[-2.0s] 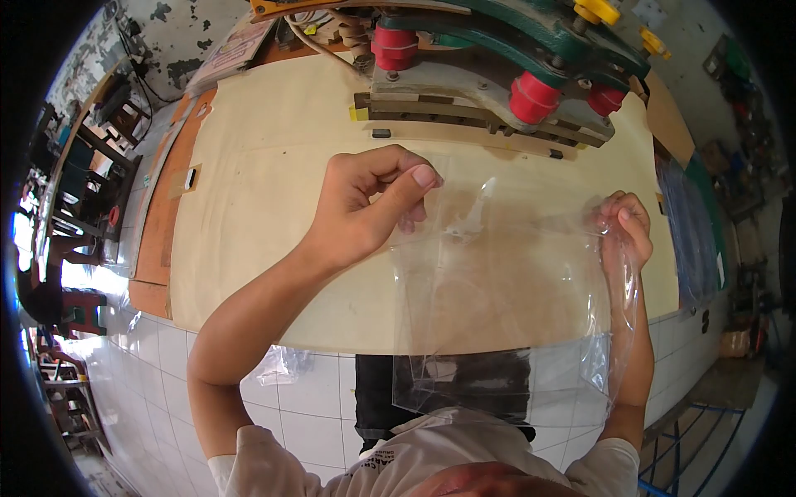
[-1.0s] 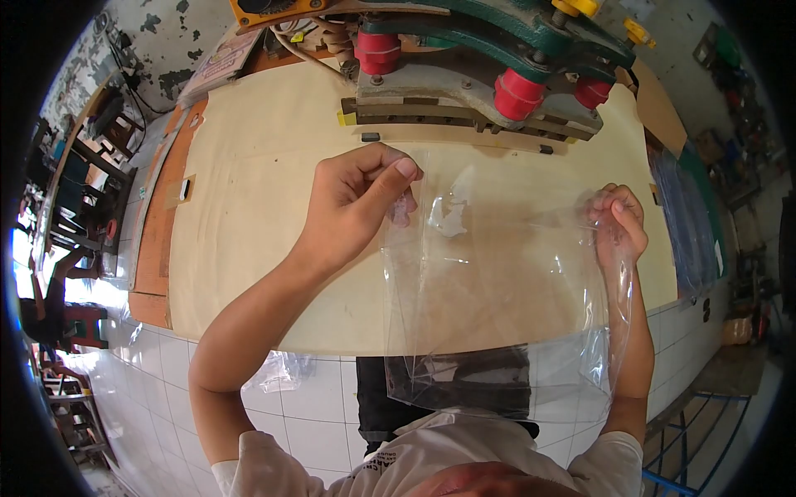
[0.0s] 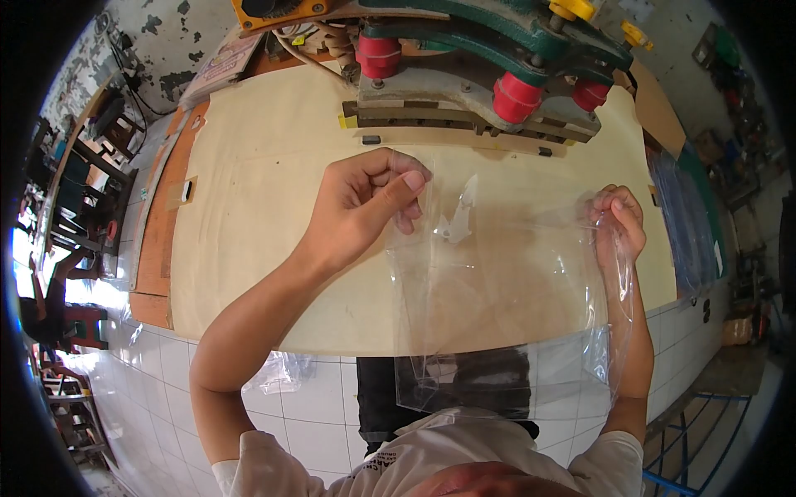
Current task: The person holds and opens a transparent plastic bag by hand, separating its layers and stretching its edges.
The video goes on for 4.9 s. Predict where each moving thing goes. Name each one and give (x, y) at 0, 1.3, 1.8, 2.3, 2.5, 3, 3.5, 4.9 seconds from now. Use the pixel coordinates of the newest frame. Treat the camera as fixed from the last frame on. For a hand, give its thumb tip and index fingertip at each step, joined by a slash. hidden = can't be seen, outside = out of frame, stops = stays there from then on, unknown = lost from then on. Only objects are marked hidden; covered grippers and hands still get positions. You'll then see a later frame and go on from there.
transparent plastic bag: (507, 297) (513, 297) (513, 297) (512, 297) (514, 299) (522, 302) (537, 310) (551, 440)
left hand: (419, 175)/(426, 180) (398, 202)/(424, 156) (403, 199)/(423, 156) (395, 202)/(422, 157) (392, 204)/(422, 158) (393, 200)/(418, 158) (438, 214)/(434, 170) (291, 478)/(282, 455)

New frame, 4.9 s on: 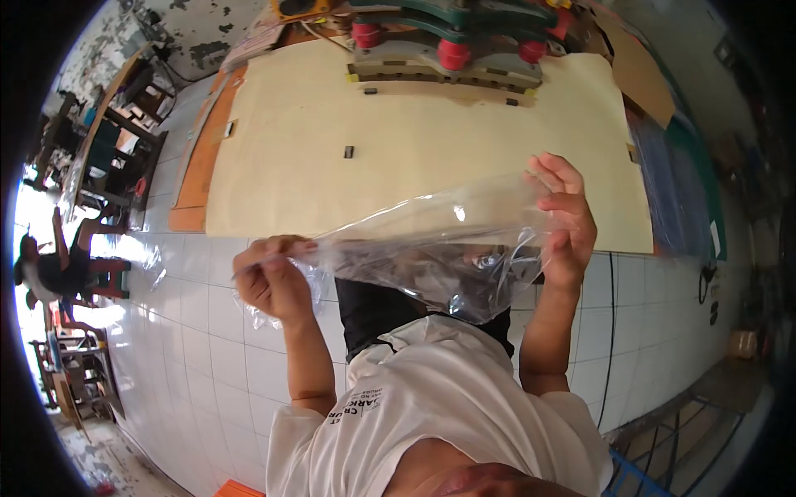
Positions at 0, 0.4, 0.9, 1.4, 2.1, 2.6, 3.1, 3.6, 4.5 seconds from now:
transparent plastic bag: (438, 248) (444, 244) (452, 249) (445, 253) (437, 260) (437, 245) (439, 244) (449, 268) (471, 288)
left hand: (266, 257)/(266, 248) (256, 288)/(256, 274) (274, 226)/(284, 220) (329, 179)/(345, 185) (324, 190)/(343, 195) (316, 190)/(334, 188) (294, 190)/(308, 182) (375, 205)/(387, 205) (382, 200)/(390, 204)
right hand: (563, 238)/(542, 199) (565, 279)/(534, 204) (578, 222)/(535, 204) (579, 155)/(551, 179) (579, 156)/(550, 181) (584, 166)/(554, 188) (575, 173)/(549, 180) (517, 195)/(523, 164) (423, 209)/(424, 207)

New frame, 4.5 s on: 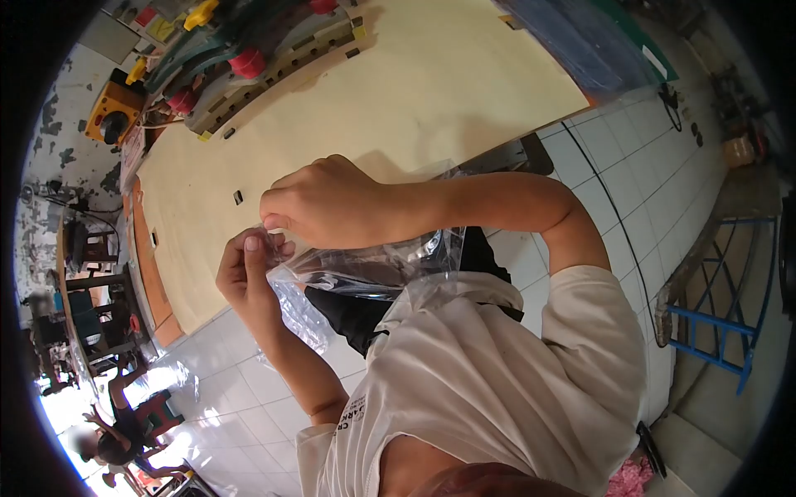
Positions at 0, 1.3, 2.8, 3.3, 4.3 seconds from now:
transparent plastic bag: (379, 258) (321, 276) (321, 267) (319, 275) (306, 286)
left hand: (249, 236)/(264, 231) (276, 239)/(287, 234) (287, 253)/(280, 230) (278, 254)/(273, 227) (260, 254)/(261, 241)
right hand: (280, 221)/(283, 218) (284, 207)/(291, 205) (302, 169)/(316, 180) (320, 128)/(332, 142) (283, 150)/(300, 160)

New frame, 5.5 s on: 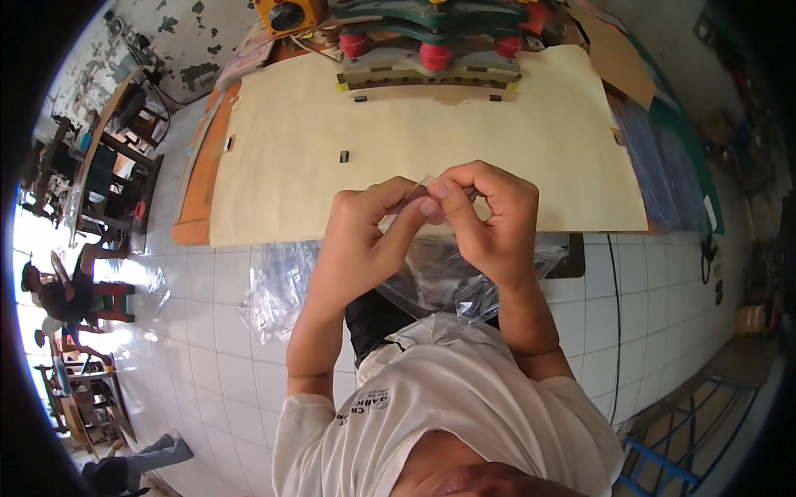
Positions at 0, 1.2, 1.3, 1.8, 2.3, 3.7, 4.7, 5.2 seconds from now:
transparent plastic bag: (443, 267) (481, 261) (480, 261) (478, 262) (481, 262) (436, 226) (429, 233) (441, 232)
bluish clear plastic sheet: (659, 169) (659, 169) (667, 156) (669, 151) (668, 153) (658, 163) stops
left hand: (427, 201)/(428, 203) (363, 210)/(369, 216) (363, 212)/(368, 218) (360, 217)/(364, 223) (362, 217)/(366, 224) (258, 201)/(277, 198) (281, 184)/(302, 185) (313, 165)/(327, 168)
right hand: (441, 183)/(441, 188) (671, 217)/(674, 200) (680, 207)/(682, 195) (699, 188)/(705, 181) (697, 187)/(703, 178) (503, 177)/(491, 157) (523, 189)/(526, 185) (549, 180)/(547, 183)

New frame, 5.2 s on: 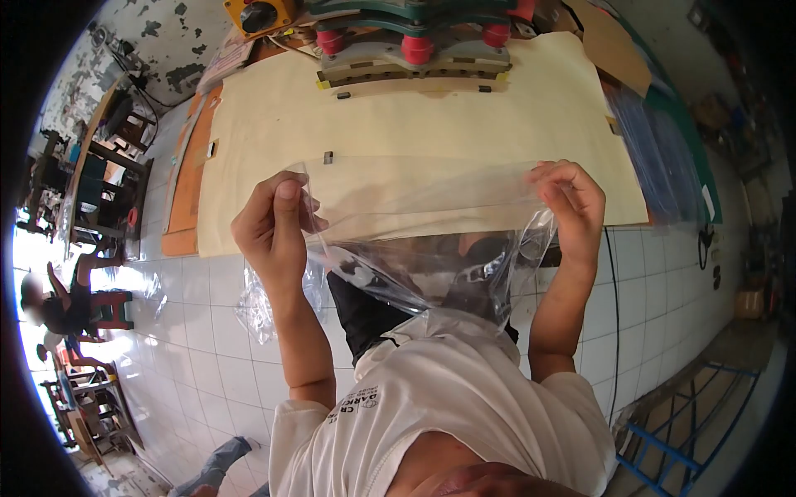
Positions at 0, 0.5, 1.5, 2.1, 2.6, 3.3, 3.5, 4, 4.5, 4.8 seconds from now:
transparent plastic bag: (427, 242) (439, 251) (446, 269) (434, 265) (430, 252) (422, 242) (420, 245) (422, 240) stops
left hand: (288, 178)/(304, 179) (301, 181)/(316, 186) (328, 189)/(342, 211) (325, 188)/(344, 200) (315, 186)/(334, 196) (263, 194)/(282, 195) (249, 208)/(268, 207) (236, 225)/(256, 222) (230, 247)/(249, 237) (226, 252)/(244, 240)
right hand: (543, 181)/(541, 183) (566, 183)/(558, 184) (575, 183)/(569, 189) (571, 180)/(563, 185) (566, 180)/(559, 184) (524, 184)/(523, 161) (518, 184)/(518, 165) (521, 191)/(522, 173) (533, 186)/(539, 169) (536, 189)/(539, 177)

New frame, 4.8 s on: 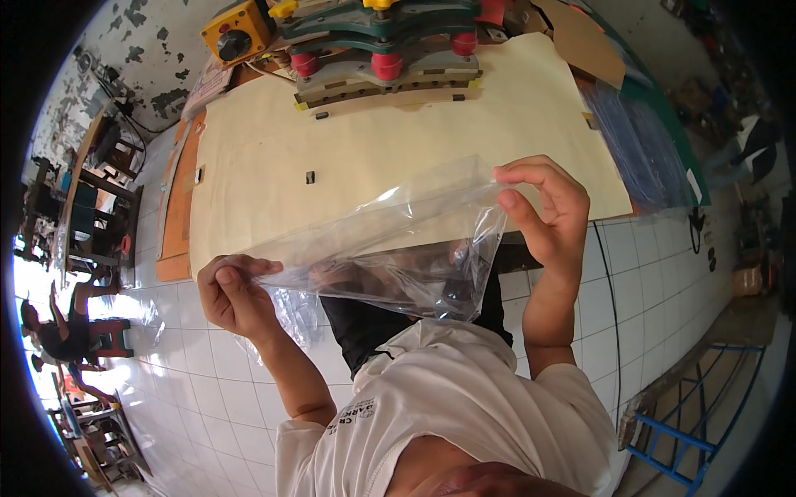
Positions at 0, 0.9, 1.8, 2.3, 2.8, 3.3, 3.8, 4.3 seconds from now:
transparent plastic bag: (396, 248) (399, 250) (420, 207) (412, 193) (405, 206) (394, 203) (385, 186) (386, 189)
left hand: (216, 273)/(233, 261) (224, 255)/(243, 250) (312, 127)/(321, 138) (316, 124)/(326, 134) (318, 128)/(327, 137) (322, 133)/(331, 143) stops
right hand: (505, 191)/(508, 179) (504, 187)/(502, 180) (500, 105)/(494, 112) (488, 108)/(483, 115) (480, 106)/(480, 98) (402, 128)/(408, 133) (406, 133)/(409, 138) (406, 135)/(408, 138)

